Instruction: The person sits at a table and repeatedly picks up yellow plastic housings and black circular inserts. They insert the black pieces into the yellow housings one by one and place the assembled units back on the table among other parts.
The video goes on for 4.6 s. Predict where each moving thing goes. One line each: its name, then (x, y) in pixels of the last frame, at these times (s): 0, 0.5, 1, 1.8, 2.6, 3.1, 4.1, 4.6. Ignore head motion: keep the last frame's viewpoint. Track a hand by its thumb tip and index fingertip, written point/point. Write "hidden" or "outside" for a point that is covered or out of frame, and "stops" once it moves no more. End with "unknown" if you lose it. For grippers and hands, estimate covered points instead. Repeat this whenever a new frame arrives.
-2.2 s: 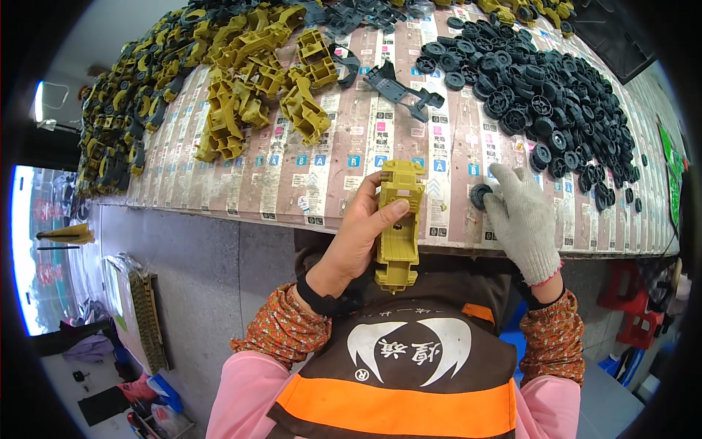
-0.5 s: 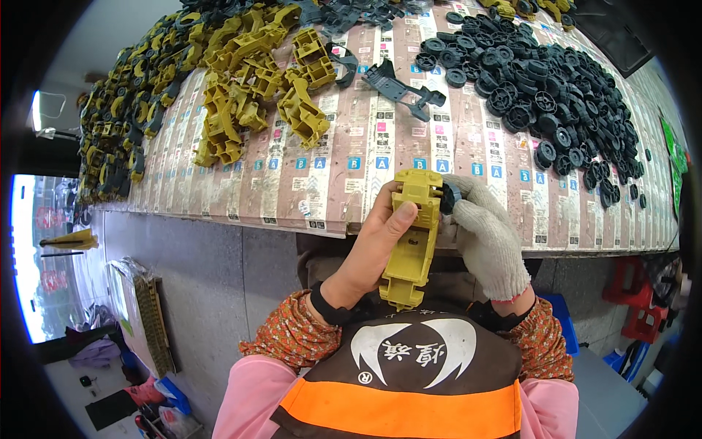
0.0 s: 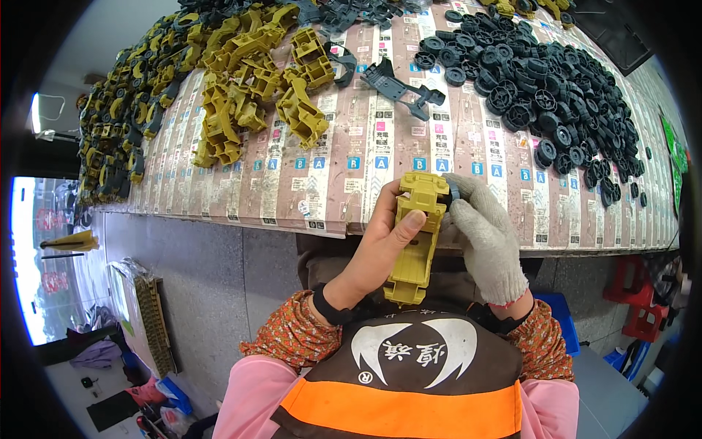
yellow toy car body: (416, 237) (430, 246) (420, 232) (391, 210) (406, 208) (375, 190) (362, 201) (414, 196)
black toy wheel: (451, 194) (449, 193) (447, 193) (396, 152) hidden hidden hidden hidden
black toy wheel: (544, 154) (544, 154) (549, 156) (438, 237) hidden hidden hidden hidden
dark gray plastic car frame: (401, 89) (401, 89) (401, 89) (401, 89) (401, 89) (401, 89) (410, 61) (414, 61)
left hand: (419, 211)/(416, 182) (442, 248)/(424, 196) (431, 206)/(424, 179) (382, 177)/(397, 173) (420, 211)/(382, 159) (379, 171)/(352, 145) (359, 179)/(343, 160) (407, 184)/(401, 146)
right hand: (458, 206)/(445, 181) (461, 244)/(461, 197) (557, 154)/(563, 144) (447, 245)/(433, 220) (444, 269)/(432, 216) (427, 239)/(425, 194) (437, 76)/(455, 49) (420, 188)/(425, 151)

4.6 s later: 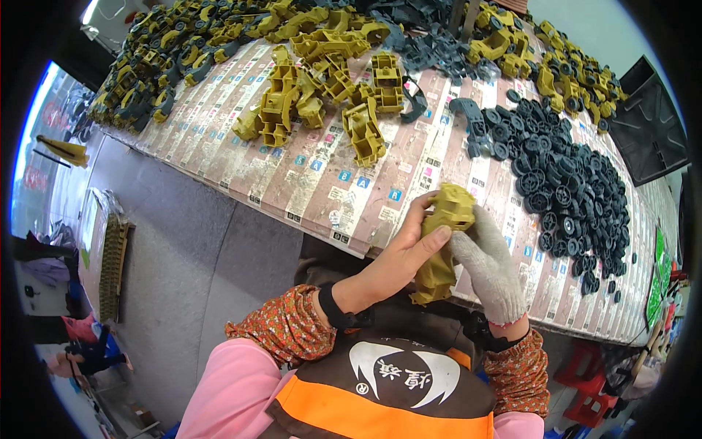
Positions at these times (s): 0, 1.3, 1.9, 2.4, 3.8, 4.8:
yellow toy car body: (442, 241) (488, 266) (472, 251) (467, 248) (428, 239) (424, 241)
black toy wheel: hidden (548, 240) (548, 240) (548, 240) (548, 240) (521, 262)
left hand: (447, 230)/(444, 195) (452, 301)/(462, 240) (442, 278)/(453, 240) (433, 240)/(440, 222) (433, 215)/(440, 207) (421, 206)/(435, 212)
right hand: (451, 236)/(459, 206) (496, 270)/(498, 241) (505, 272)/(509, 238) (505, 279)/(508, 243) (556, 253)/(563, 242) (521, 264)/(521, 255)

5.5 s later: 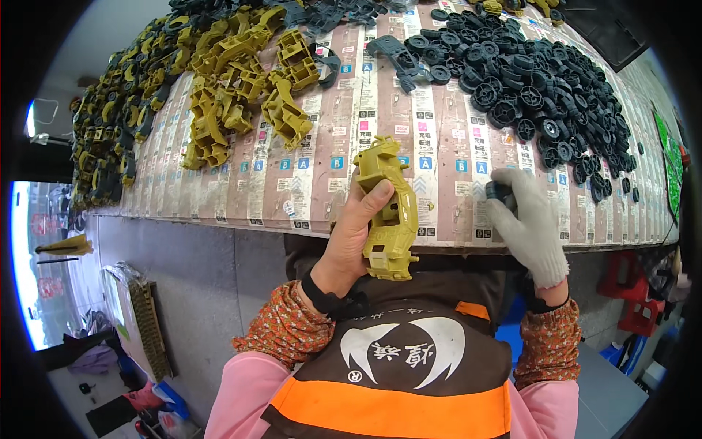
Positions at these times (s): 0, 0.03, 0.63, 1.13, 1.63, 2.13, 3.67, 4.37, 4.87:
yellow toy car body: (387, 210) (386, 209) (376, 201) (377, 211) (384, 197) (378, 202) (409, 232) (401, 232) (401, 230)
black toy wheel: (498, 191) (491, 193) (422, 235) (421, 237) (420, 239) (411, 243) hidden hidden (410, 293)
black toy wheel: hidden hidden hidden hidden hidden (499, 137) hidden (426, 201) (430, 193)
left hand: (383, 180)/(388, 165) (381, 180)/(387, 165) (382, 180)/(353, 150) (397, 207)/(333, 159) (378, 165)/(373, 149) (374, 173)/(366, 156) (424, 234)/(398, 176) (412, 216)/(389, 170) (410, 198)/(406, 167)
right hand: (495, 204)/(495, 180) (487, 209)/(486, 185) (434, 255)/(429, 217) (429, 278)/(425, 223) (520, 120)/(524, 108) (502, 144)/(505, 133) (441, 233)/(433, 198) (437, 239)/(433, 190) (465, 204)/(449, 175)

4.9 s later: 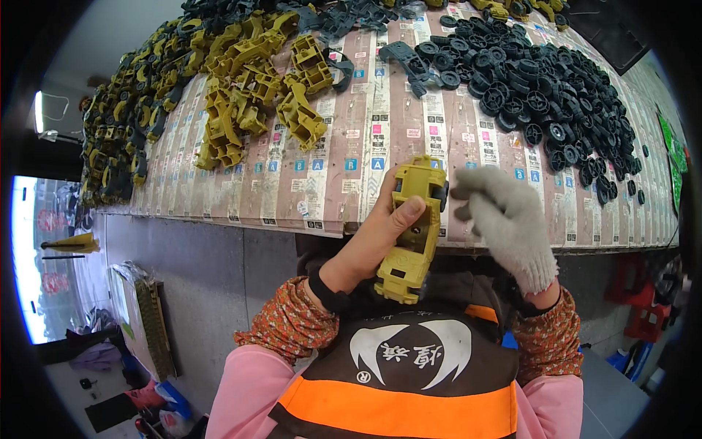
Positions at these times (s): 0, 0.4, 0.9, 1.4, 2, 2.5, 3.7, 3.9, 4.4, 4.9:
yellow toy car body: (414, 230) (404, 246) (448, 200) (433, 194) (403, 229) (409, 232) (399, 204) (395, 200) (363, 199) (401, 162)
black toy wheel: (422, 291) (392, 297) (409, 226) (391, 188) (376, 180) (383, 185) (357, 163) (355, 164) (357, 149) (359, 133)
black toy wheel: (442, 194) (445, 227) (491, 218) (458, 235) (385, 272) (388, 278) (396, 245) (398, 243) (403, 229) (409, 212)
black toy wheel: hidden hidden hidden hidden (535, 135) (476, 177) (467, 208) (467, 208) (498, 183) (505, 183)
left hand: (423, 199)/(418, 170) (415, 194)/(428, 180) (360, 170)/(396, 163) (402, 193)/(383, 147) (391, 183)/(394, 154) (386, 181)/(414, 165) (354, 165)/(389, 154) (354, 162)/(382, 152) (327, 158)/(370, 137) (345, 145)/(382, 123)
right hand: (475, 205)/(460, 177) (447, 216)/(442, 181) (500, 204)/(503, 184) (473, 227)/(478, 218) (542, 134)/(547, 124) (476, 183)/(475, 169) (466, 214)/(463, 194) (467, 214)/(464, 191) (502, 187)/(507, 151) (408, 221)/(424, 160)

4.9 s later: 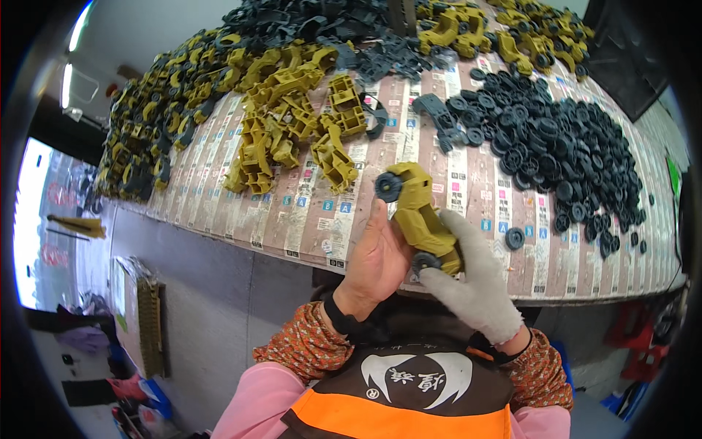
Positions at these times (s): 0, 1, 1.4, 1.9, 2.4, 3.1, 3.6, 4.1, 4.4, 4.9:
yellow toy car body: (333, 159) (333, 159) (333, 157) (357, 185) (407, 254) (417, 281) (423, 283) (437, 289) (451, 292) (437, 269)
black toy wheel: (514, 238) (514, 238) (514, 238) (514, 237) (495, 235) (458, 246) (462, 248) (477, 258) (486, 265) (466, 227)
left hand: (375, 197)/(409, 178) (300, 210)/(305, 190) (344, 151)/(312, 128) (339, 188)/(343, 153) (378, 213)/(424, 210) (425, 256)/(432, 236) (435, 266)/(427, 230) (448, 288)/(441, 240) (466, 285)/(462, 241) (450, 254)/(442, 220)
right hand: (425, 271)/(444, 217) (459, 10)/(463, 6) (467, 200)/(456, 177) (525, 246)/(528, 224) (494, 247)/(495, 221) (463, 256)/(458, 233) (470, 253)/(459, 237) (470, 284)/(471, 251) (512, 261)/(500, 249) (550, 231)/(558, 225)

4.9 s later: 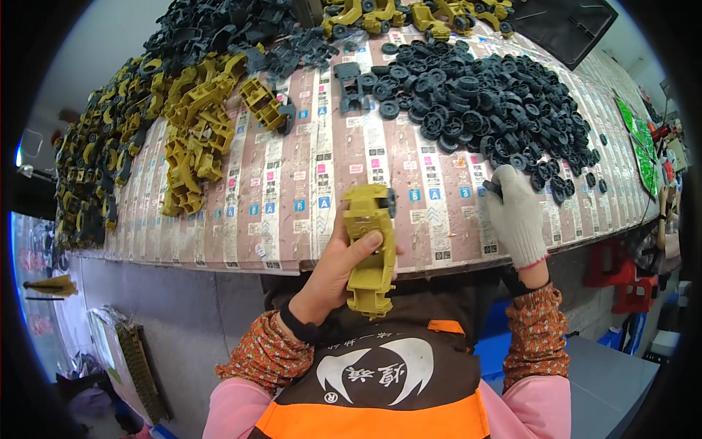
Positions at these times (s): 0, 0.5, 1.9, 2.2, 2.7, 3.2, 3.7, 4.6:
yellow toy car body: (370, 250) (359, 241) (355, 231) (365, 233) (397, 294) (367, 238) (377, 255) (390, 251)
black toy wheel: (389, 202) (368, 188) (386, 182) (393, 189) hidden hidden hidden hidden
black toy wheel: (493, 188) (403, 238) (369, 268) (377, 268) hidden hidden hidden hidden
black toy wheel: hidden hidden hidden (570, 187) (412, 223) (415, 230) (406, 215) (410, 220)
left hand: (378, 232)/(368, 200) (349, 214)/(355, 196) (344, 212)/(359, 199) (351, 212)/(371, 206) (411, 245)/(425, 236) (324, 201)/(358, 186) (377, 231)/(369, 199) (399, 233)/(383, 195)
right hand: (491, 188)/(498, 181) (407, 247)/(404, 225) (575, 187)/(580, 179) (568, 187)/(573, 184) (424, 228)/(419, 211) (420, 236)/(416, 223) (412, 230)/(411, 205) (519, 167)/(521, 155)

